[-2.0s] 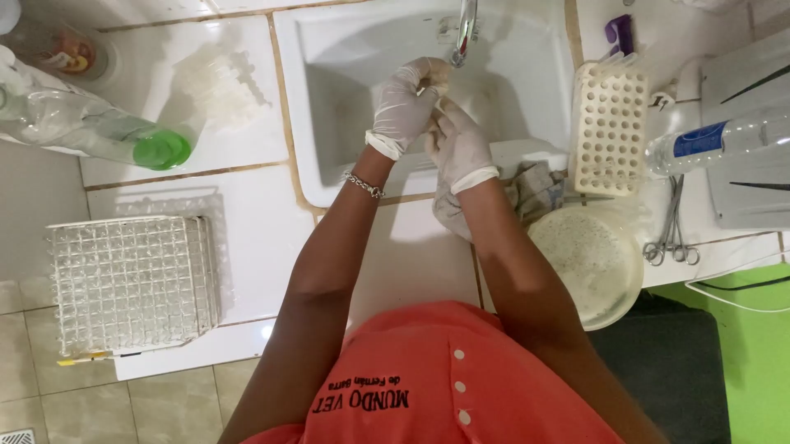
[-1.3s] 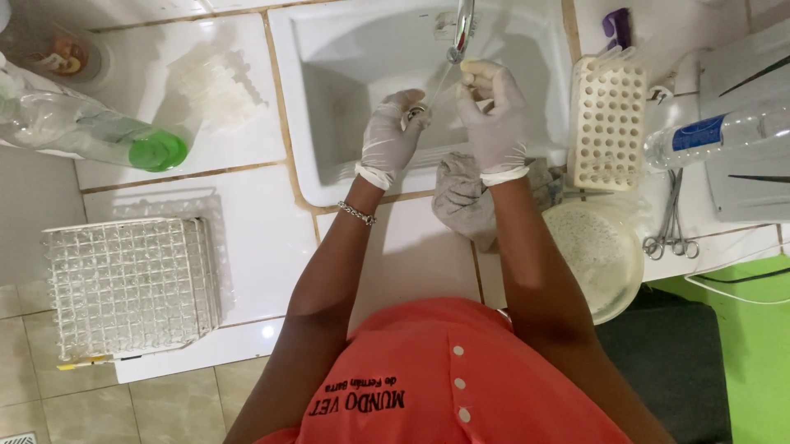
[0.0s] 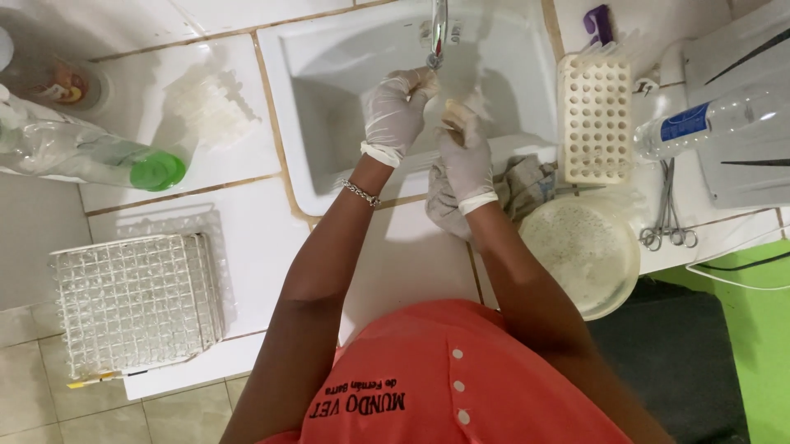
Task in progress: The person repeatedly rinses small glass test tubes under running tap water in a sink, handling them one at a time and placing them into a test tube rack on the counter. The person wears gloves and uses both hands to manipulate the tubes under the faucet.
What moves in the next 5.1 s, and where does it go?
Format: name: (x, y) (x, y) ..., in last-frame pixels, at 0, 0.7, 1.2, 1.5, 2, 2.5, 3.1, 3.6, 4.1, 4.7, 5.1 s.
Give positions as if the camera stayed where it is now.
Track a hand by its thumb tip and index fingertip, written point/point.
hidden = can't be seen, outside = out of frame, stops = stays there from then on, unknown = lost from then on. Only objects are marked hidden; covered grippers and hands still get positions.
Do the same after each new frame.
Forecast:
small clear test tube: (431, 85) (411, 117) (435, 117) (468, 110) (641, 69) (631, 43) hidden hidden hidden hidden hidden
small clear test tube: hidden hidden hidden hidden hidden hidden hidden hidden (297, 129) (424, 91) (422, 88)
left hand: (432, 83)/(432, 75) (401, 100)/(392, 82) (390, 121)/(379, 118) (363, 153)/(349, 144) (357, 162)/(351, 153) (358, 158)/(350, 147) (332, 163)/(326, 147) (247, 160)/(239, 142) (290, 142)/(290, 129) (422, 99)/(425, 97) (410, 101)/(418, 92)
right hand: (440, 129)/(450, 105) (428, 140)/(441, 101) (431, 122)/(439, 108) (452, 117)/(458, 106) (638, 76)/(640, 66) (628, 59)/(623, 52) (579, 89)/(598, 77) (551, 33)/(561, 20) (443, 90)/(445, 85) (432, 88)/(434, 80) (427, 77)/(427, 72)

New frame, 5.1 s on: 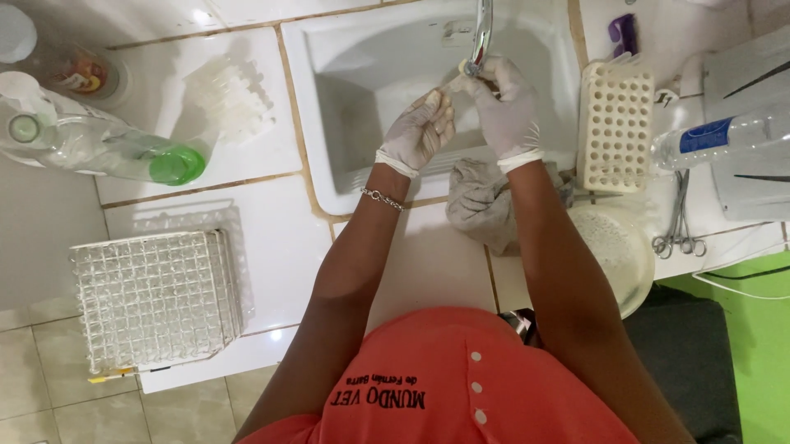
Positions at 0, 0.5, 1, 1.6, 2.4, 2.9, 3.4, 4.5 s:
small clear test tube: (452, 86) (452, 93) (443, 86) (463, 90) (455, 125) (449, 88) stops
left hand: (436, 98)/(443, 89) (461, 91)/(462, 80) (453, 87)/(458, 66) (436, 86)/(439, 87) (452, 101)/(458, 119) (455, 91)/(456, 76) (455, 92)/(460, 76) (428, 83)/(435, 83)
right hand: (463, 77)/(463, 72) (475, 123)/(476, 108) (465, 136)/(459, 119) (467, 115)/(468, 95) (471, 101)/(475, 92) (459, 151)/(474, 131) (462, 165)/(458, 148) (463, 160)/(460, 145)

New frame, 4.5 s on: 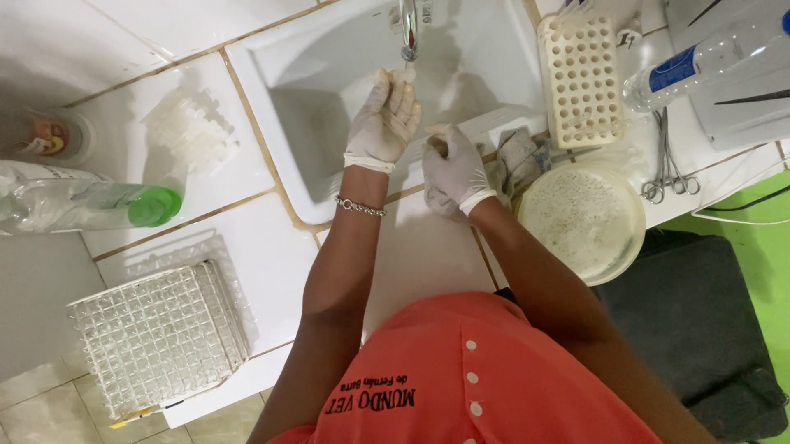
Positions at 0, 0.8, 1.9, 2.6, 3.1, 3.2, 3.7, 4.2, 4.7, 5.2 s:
small clear test tube: (405, 76) (421, 111) hidden hidden hidden hidden hidden hidden hidden hidden
small clear test tube: hidden hidden hidden hidden hidden hidden (381, 86) (394, 73) (402, 77) (398, 86)
left hand: (382, 77)/(389, 76) (402, 101)/(417, 106) (248, 165)/(228, 151) (254, 182)/(239, 175) (223, 177)/(212, 164) (221, 171)/(216, 162) (378, 101)/(380, 89) (391, 89)/(397, 77) (394, 87)/(391, 73) (409, 86)/(403, 70)
right hand: (431, 148)/(426, 133) (433, 86)/(442, 72) (627, 13)/(624, 7) (595, 23)/(597, 14) (541, 28)/(537, 6) (475, 45)/(476, 33) (400, 76)/(397, 63) (396, 79)/(398, 75) (422, 86)/(422, 71) (415, 137)/(408, 116)

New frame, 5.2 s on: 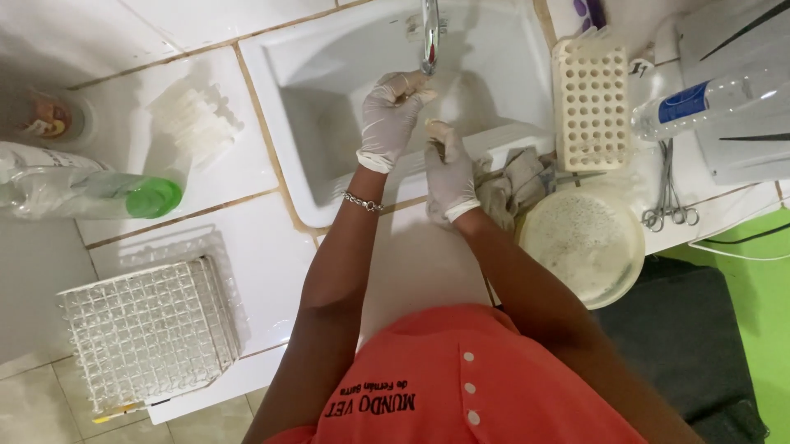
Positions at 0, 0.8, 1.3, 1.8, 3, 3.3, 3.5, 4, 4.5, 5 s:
small clear test tube: (421, 95) (423, 95) (414, 90) (419, 92) (426, 96) (409, 104) (408, 108) (410, 113) (423, 102) (421, 91)
left hand: (432, 96)/(428, 80) (420, 76)/(410, 56) (398, 92)/(406, 90) (401, 95)/(409, 94) (415, 85)/(389, 65) (396, 96)/(403, 94) (392, 96)/(401, 98) (393, 103)/(404, 103) (424, 104)/(397, 57) (424, 95)/(391, 46)

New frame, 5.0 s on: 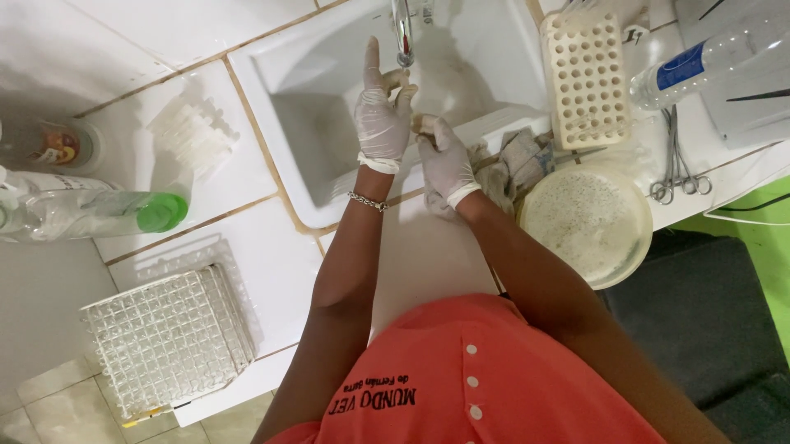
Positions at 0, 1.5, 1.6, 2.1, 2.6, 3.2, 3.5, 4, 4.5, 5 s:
small clear test tube: hidden hidden hidden hidden hidden hidden (222, 159) (394, 103) (399, 85) (407, 91)
left hand: (407, 89)/(367, 45) (251, 168)/(235, 157) (272, 200)/(231, 169) (230, 180)/(216, 163) (227, 184)/(207, 157) (229, 173)/(221, 166) (227, 162)/(221, 150) (402, 116)/(404, 100) (396, 101)/(396, 86) (408, 87)/(415, 74)
right hand: (425, 140)/(412, 121) (628, 22)/(631, 4) (648, 16)/outside (632, 13)/outside (627, 19)/(636, 7) (621, 14)/(639, 10) outside/(609, 3) (394, 91)/(385, 73) (405, 80)/(401, 66) (417, 119)/(420, 105)

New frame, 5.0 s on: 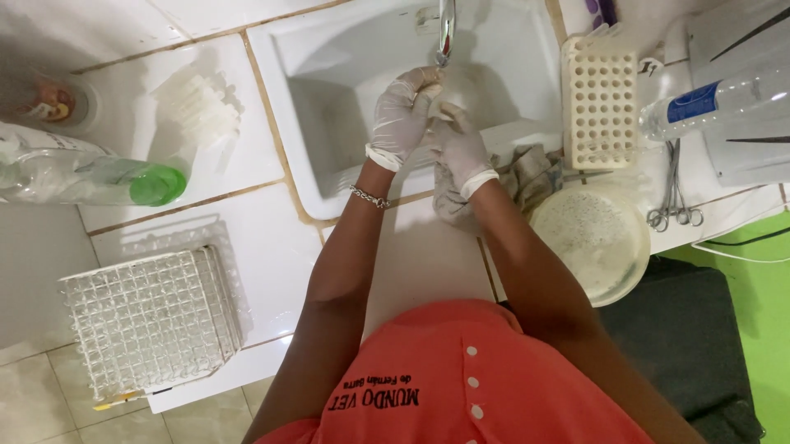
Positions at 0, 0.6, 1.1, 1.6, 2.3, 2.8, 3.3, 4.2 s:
small clear test tube: (431, 90) (425, 83) (425, 85) (428, 90) (430, 88) (429, 91) (417, 96) (412, 93)
left hand: (433, 86)/(441, 73) (428, 78)/(429, 64) (406, 84)/(419, 81) (412, 87)/(422, 87) (426, 85)/(434, 71) (428, 86)/(432, 74) (401, 94)/(410, 100) (401, 94)/(411, 96)
right hand: (435, 119)/(438, 106) (429, 132)/(433, 116) (433, 140)/(427, 123) (436, 144)/(426, 124) (445, 143)/(432, 117) (444, 144)/(432, 118) (432, 135)/(429, 117) (433, 139)/(428, 120)

